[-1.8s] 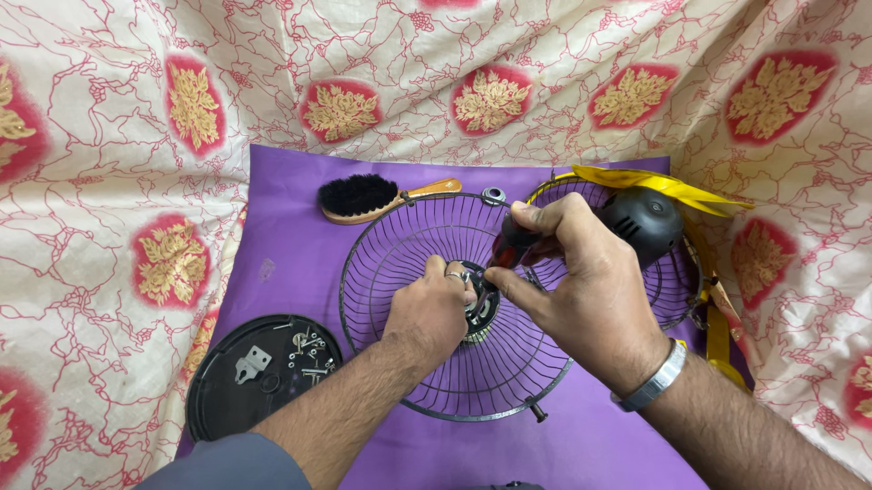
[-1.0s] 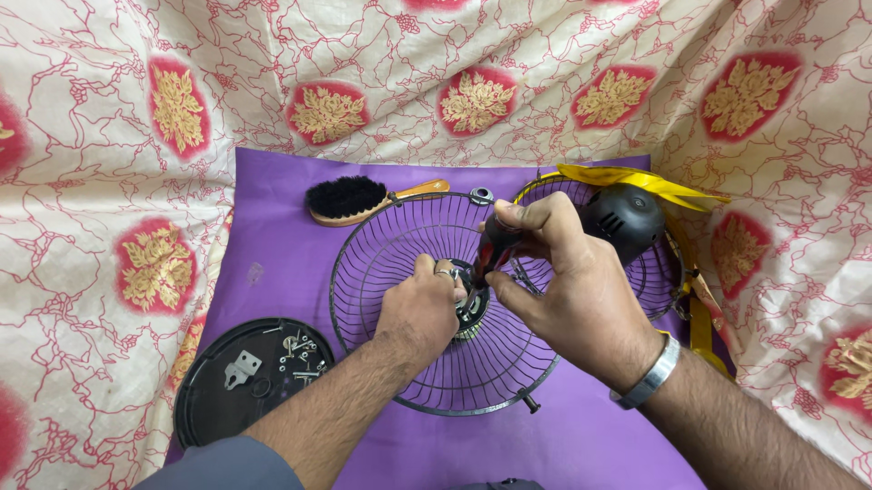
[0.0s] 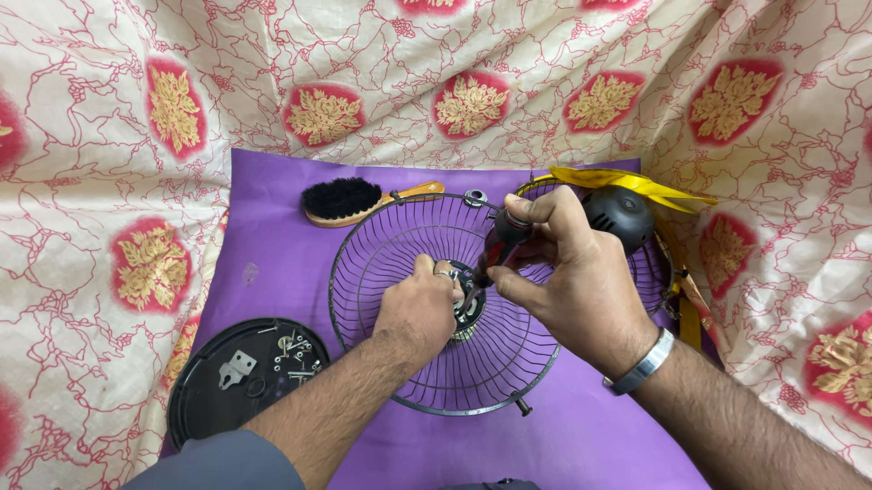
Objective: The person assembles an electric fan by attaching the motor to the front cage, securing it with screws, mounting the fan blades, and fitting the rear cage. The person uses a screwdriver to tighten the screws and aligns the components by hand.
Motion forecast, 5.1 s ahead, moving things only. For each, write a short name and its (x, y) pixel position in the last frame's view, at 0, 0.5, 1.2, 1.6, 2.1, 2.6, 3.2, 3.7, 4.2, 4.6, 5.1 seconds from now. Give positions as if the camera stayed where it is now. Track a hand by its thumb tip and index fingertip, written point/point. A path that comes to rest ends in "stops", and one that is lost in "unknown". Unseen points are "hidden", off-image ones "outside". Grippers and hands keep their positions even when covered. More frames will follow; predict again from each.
red and black screwdriver: (496, 250) (495, 249) (496, 248) (493, 250) (497, 246) (520, 251) (647, 305) (567, 345) (528, 297) stops
left hand: (452, 295)/(438, 284) (450, 296)/(440, 284) (451, 296)/(438, 283) (448, 300)/(438, 284) (453, 294)/(438, 284) (439, 302)/(437, 283) (434, 304)/(430, 251) (436, 308)/(432, 260) stops
right hand: (495, 274)/(521, 218) (487, 273)/(524, 217) (483, 272)/(528, 215) (483, 274)/(523, 213) (483, 274)/(527, 211) (526, 243)/(594, 192) (667, 334)/(703, 357) (566, 380)/(581, 376) (587, 297)/(580, 297) (537, 296)/(539, 291) (541, 297)/(541, 289)

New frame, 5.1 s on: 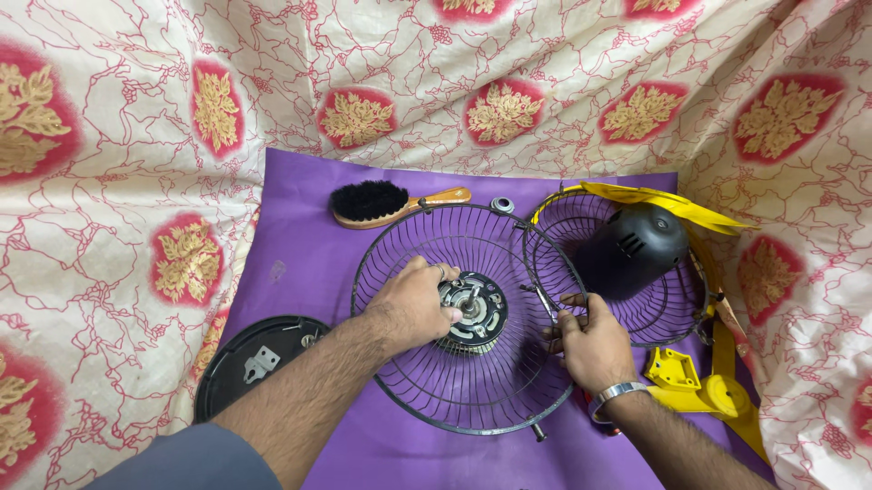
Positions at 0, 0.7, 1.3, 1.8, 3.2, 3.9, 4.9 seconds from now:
left hand: (457, 319)/(453, 275) (431, 307)/(429, 268) (291, 393)/(288, 390) (304, 384)/(300, 383) (298, 355)/(300, 352) (315, 326)/(287, 298) (383, 343)/(363, 276)
right hand: (563, 313)/(563, 305) (560, 318)/(586, 285) (525, 306)/(540, 274) (495, 328)/(504, 296) (496, 321)/(502, 289) (494, 312)/(499, 286) (468, 300)/(469, 287)

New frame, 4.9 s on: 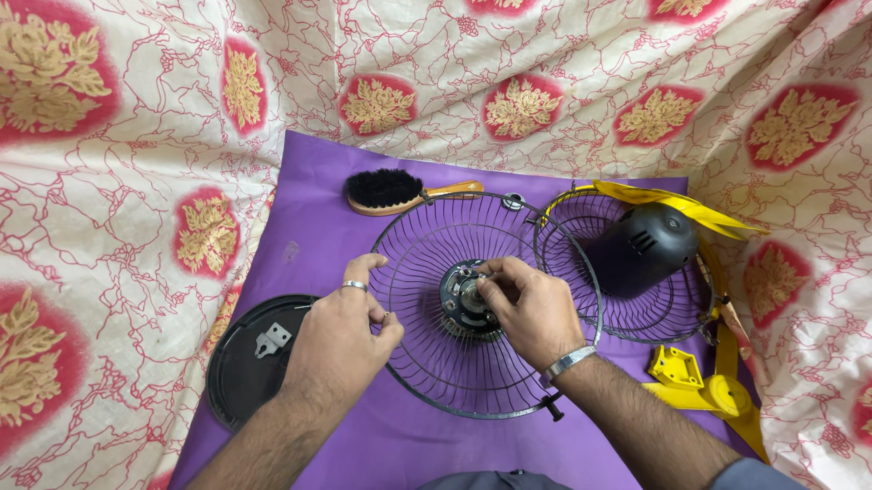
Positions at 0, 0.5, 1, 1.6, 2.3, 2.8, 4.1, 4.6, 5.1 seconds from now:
small metal screw: hidden hidden hidden hidden hidden (311, 330) (469, 279) (486, 261) (471, 265)
left hand: (398, 320)/(382, 253) (464, 273)/(469, 237) (465, 263)/(467, 232) (289, 301)/(279, 277) (317, 329)/(308, 315) (310, 338)/(306, 328) (476, 290)/(462, 230) (485, 313)/(450, 221) (485, 318)/(452, 226)
right hand: (482, 285)/(483, 273) (484, 291)/(487, 279) (487, 288)/(487, 273) (480, 283)/(478, 271) (480, 284)/(478, 272) (479, 284)/(478, 273) (480, 283)/(483, 273) (492, 256)/(498, 253) (476, 263)/(479, 265)

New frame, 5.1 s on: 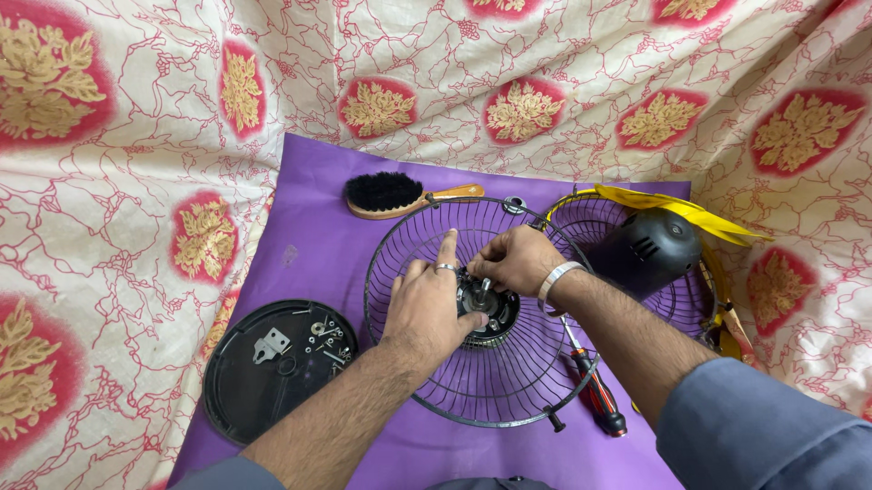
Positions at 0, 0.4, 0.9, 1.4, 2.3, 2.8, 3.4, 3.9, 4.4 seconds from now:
red and black screwdriver: (585, 367) (585, 367) (585, 367) (585, 367) (585, 368) (686, 274) (523, 220) (504, 215) (490, 209)
left hand: (482, 325)/(449, 232) (483, 326)/(448, 230) (483, 326)/(445, 227) (482, 325)/(443, 224) (489, 306)/(473, 286) (484, 298)/(468, 282) stops
right hand: (472, 268)/(476, 271) (470, 270)/(479, 268) (467, 276)/(477, 272) (462, 271)/(481, 273) (582, 406)/(598, 368) (674, 269)/(704, 262) (514, 190)/(545, 188) (489, 188)/(524, 179) (480, 181)/(499, 126)

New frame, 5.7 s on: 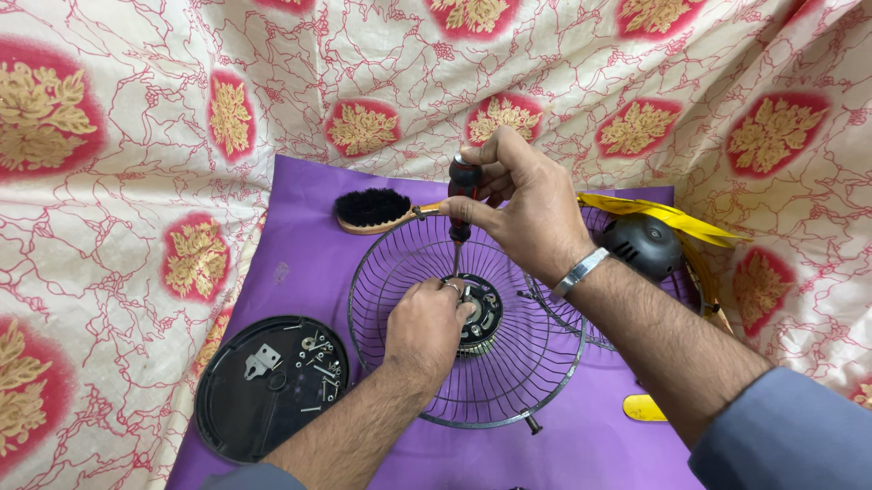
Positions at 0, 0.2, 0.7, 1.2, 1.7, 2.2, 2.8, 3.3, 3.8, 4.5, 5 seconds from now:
left hand: (473, 309)/(457, 292) (472, 309)/(456, 296) (466, 311)/(453, 307) (465, 310)/(451, 310) (460, 311)/(448, 310) (461, 311)/(452, 311) (464, 309)/(452, 306) stops
right hand: (451, 208)/(481, 170) (450, 206)/(474, 158) (451, 204)/(486, 171) (451, 203)/(478, 168) (446, 208)/(485, 177) (450, 208)/(483, 180) (437, 205)/(461, 170) (433, 206)/(466, 177) (432, 210)/(454, 170) (445, 213)/(456, 171) (443, 212)/(463, 168)

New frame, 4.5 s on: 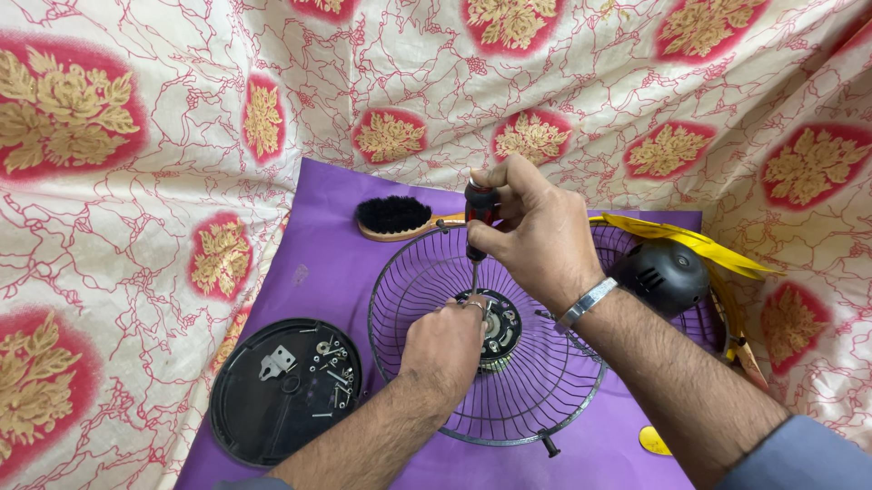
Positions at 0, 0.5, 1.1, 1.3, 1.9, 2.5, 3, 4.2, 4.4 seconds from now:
left hand: (481, 325)/(468, 320) (480, 324)/(472, 315) (482, 326)/(470, 318) (482, 325)/(470, 319) (478, 326)/(470, 315) (484, 326)/(472, 322) (481, 330)/(475, 316) (453, 318)/(452, 288) (452, 323)/(452, 294)
right hand: (474, 229)/(487, 189) (471, 229)/(494, 186) (475, 233)/(514, 187) (477, 231)/(499, 173) (474, 236)/(513, 189) (477, 238)/(509, 183) (474, 235)/(504, 181) (474, 232)/(510, 196) (470, 228)/(523, 203)

